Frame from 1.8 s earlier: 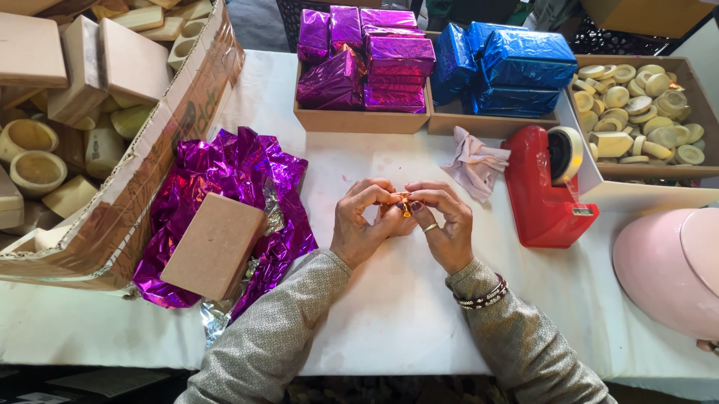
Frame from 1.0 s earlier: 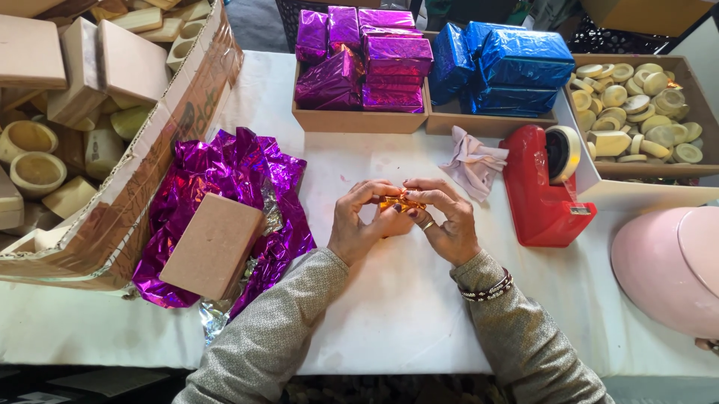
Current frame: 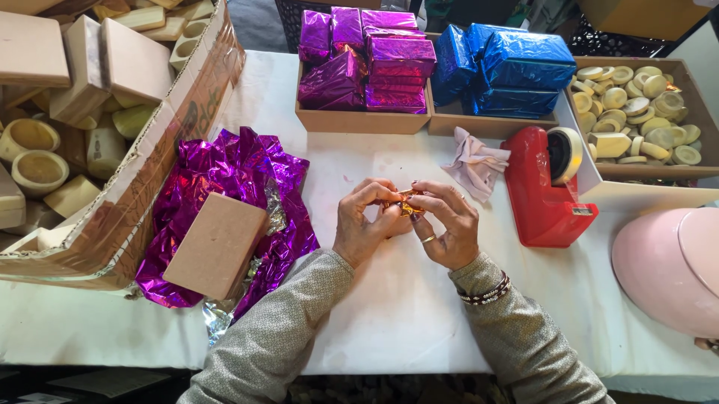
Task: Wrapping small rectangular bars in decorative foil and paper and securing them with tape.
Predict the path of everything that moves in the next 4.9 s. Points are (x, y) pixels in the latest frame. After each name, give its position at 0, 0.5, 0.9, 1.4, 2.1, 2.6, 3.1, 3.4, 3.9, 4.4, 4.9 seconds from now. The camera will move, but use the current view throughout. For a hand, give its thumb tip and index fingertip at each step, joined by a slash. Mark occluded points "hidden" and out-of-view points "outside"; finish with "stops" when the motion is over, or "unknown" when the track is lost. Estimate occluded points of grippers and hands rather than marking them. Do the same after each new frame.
right hand: (416, 213)/(412, 198) (421, 208)/(427, 188) (570, 199)/(572, 188) (579, 196)/(574, 199) (585, 191)/(582, 187) (584, 197)/(586, 191) (586, 210)/(587, 205) (581, 215)/(584, 212) (608, 211)/(583, 224) (580, 218)/(575, 222) (584, 220)/(583, 227)

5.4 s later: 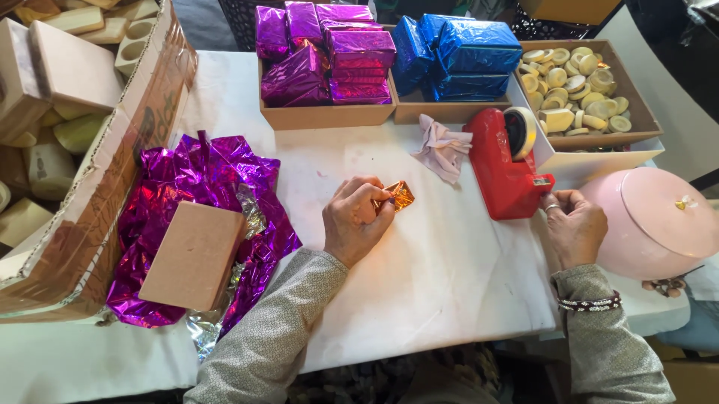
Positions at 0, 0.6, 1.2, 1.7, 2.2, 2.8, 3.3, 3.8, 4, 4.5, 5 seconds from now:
orange foil-wrapped bar: (397, 198) (403, 202) (414, 209) (414, 209) (403, 199) (390, 187) (366, 183) (396, 174) (401, 173) (401, 174) (385, 180)
left hand: (386, 203)/(380, 199) (394, 211)/(389, 205) (410, 220)/(403, 216) (413, 219)/(409, 210) (395, 208)/(396, 191) (397, 205)/(378, 165) (363, 173)/(338, 151) (358, 167)/(357, 151) (369, 168)/(359, 144) (397, 185)/(377, 165) (406, 191)/(367, 170)
right hand: (546, 193)/(549, 198) (470, 200)/(460, 204) (423, 202)/(424, 215) (425, 210)/(429, 223) (415, 201)/(418, 220) (422, 174)/(410, 195) (403, 201)/(396, 178) (430, 169)/(420, 168) (436, 166)/(420, 165) (443, 161)/(416, 170) (417, 190)/(424, 166)

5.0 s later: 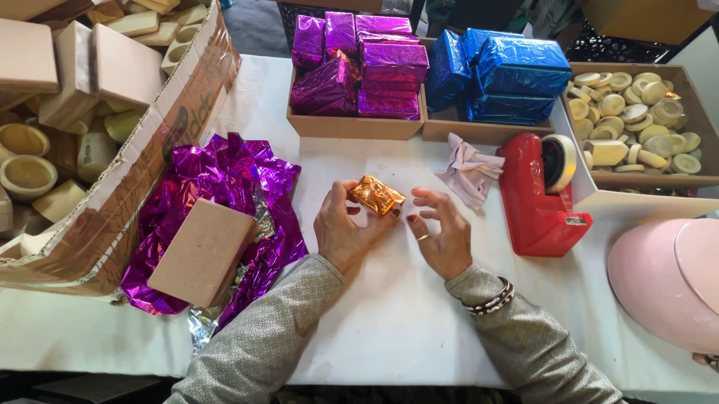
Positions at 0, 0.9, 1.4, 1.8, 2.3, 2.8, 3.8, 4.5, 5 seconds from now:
orange foil-wrapped bar: (376, 199) (400, 217) (407, 226) (407, 230) (399, 218) stops
left hand: (397, 211)/(359, 187) (409, 234)/(389, 201) (416, 244)/(398, 209) (416, 249)/(415, 203) (403, 235)/(408, 205) (399, 233)/(393, 196) (401, 228)/(404, 213) (397, 228)/(399, 212) (394, 228)/(399, 213)
right hand: (411, 212)/(421, 188) (425, 211)/(426, 203) (429, 212)/(429, 206) (428, 221)/(426, 212) (420, 226)/(421, 200) (418, 225)/(419, 210) (414, 225)/(417, 215) (414, 226)/(419, 215) (571, 224)/(573, 219)

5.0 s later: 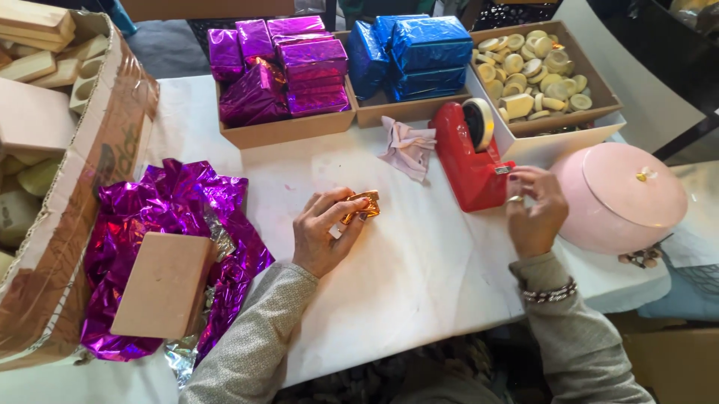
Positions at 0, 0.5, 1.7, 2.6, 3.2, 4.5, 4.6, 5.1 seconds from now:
right hand: (510, 178)/(511, 173) (506, 159)/(501, 163) (509, 167)/(508, 164) (520, 178)/(517, 183) (511, 178)/(507, 181) (404, 198)/(400, 205) (394, 198)/(390, 206) (389, 203)/(389, 213)

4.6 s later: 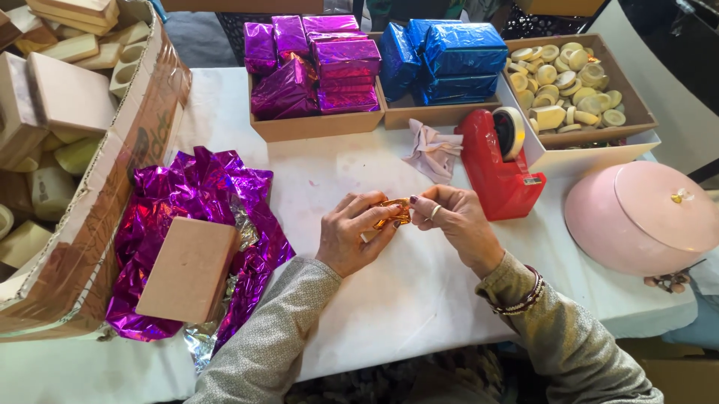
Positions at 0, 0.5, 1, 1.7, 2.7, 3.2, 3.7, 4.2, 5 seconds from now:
orange foil-wrapped bar: (392, 213) (392, 214) (399, 211) (406, 205) (383, 198) (381, 190) (397, 186) (354, 156) (369, 87)
left hand: (391, 223)/(394, 208) (393, 224)/(394, 210) (395, 223)/(397, 203) (408, 223)/(401, 190) (389, 204)/(366, 168) (370, 191)/(341, 157) (379, 190)/(359, 161) (330, 162)/(318, 151) (351, 98)/(336, 87)
right hand: (419, 199)/(415, 207) (414, 204)/(412, 214) (423, 192)/(416, 210) (430, 193)/(431, 172) (406, 209)/(407, 175) (407, 210)/(411, 172) (425, 192)/(435, 154) (406, 191)/(409, 173) (403, 191)/(405, 176)

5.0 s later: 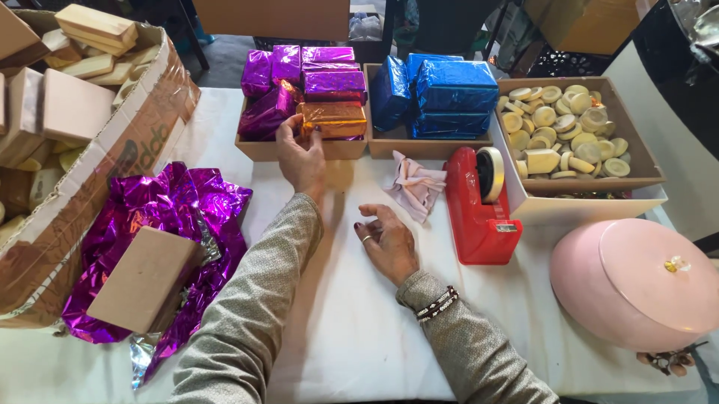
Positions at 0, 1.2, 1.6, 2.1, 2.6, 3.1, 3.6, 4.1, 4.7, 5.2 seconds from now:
pale rectangular wooden bar: (97, 27) (97, 27) (97, 27) (97, 27) (97, 27) (97, 27) (97, 27) (97, 27) (105, 24) (83, 55)
left hand: (316, 129)/(301, 118) (319, 131)/(308, 144) (361, 164)/(363, 168) (333, 289)/(333, 253) (41, 182)/(22, 153) outside (12, 215)/outside (75, 69)/(60, 62) (124, 57)/(120, 35) (115, 50)/(72, 36)
right hand: (359, 227)/(364, 210) (359, 230)/(361, 220) (358, 232)/(359, 223) (362, 231)/(362, 226) (367, 230)/(366, 227) (368, 232)/(367, 229) (366, 233)/(366, 231) (367, 230)/(365, 225) (391, 245)/(390, 239) (406, 262)/(406, 256)

